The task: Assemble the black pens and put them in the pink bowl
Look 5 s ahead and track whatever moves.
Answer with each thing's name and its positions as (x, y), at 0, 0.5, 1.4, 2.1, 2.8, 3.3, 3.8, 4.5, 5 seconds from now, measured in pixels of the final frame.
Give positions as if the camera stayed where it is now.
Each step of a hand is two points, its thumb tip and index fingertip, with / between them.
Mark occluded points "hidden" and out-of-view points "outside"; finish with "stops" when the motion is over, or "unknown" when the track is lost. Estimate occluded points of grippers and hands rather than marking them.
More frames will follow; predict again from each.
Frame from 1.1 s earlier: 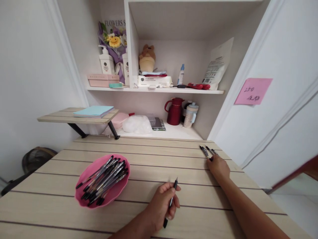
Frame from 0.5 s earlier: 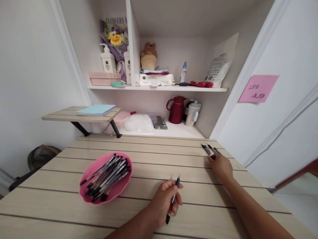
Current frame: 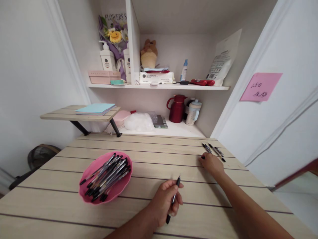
black pen: (173, 199) (174, 199) (174, 199) (174, 199) (174, 198) (174, 199) (174, 198) (174, 198) (174, 191)
clear and black pen cap: (203, 157) (205, 146) (200, 148) stops
left hand: (178, 186)/(182, 187) (179, 186)/(182, 186) (179, 186)/(183, 188) (179, 186)/(183, 188) (179, 187)/(183, 187) (179, 187)/(182, 187) (179, 186)/(183, 187) (179, 186)/(183, 187) (175, 180)/(176, 180)
right hand: (200, 159)/(202, 160) (206, 149)/(205, 151) (203, 146)/(202, 146) (209, 157)/(209, 159) (210, 162)/(211, 165) (208, 162)/(206, 163) (211, 160)/(208, 159) (206, 155)/(205, 155) (193, 167)/(197, 177)

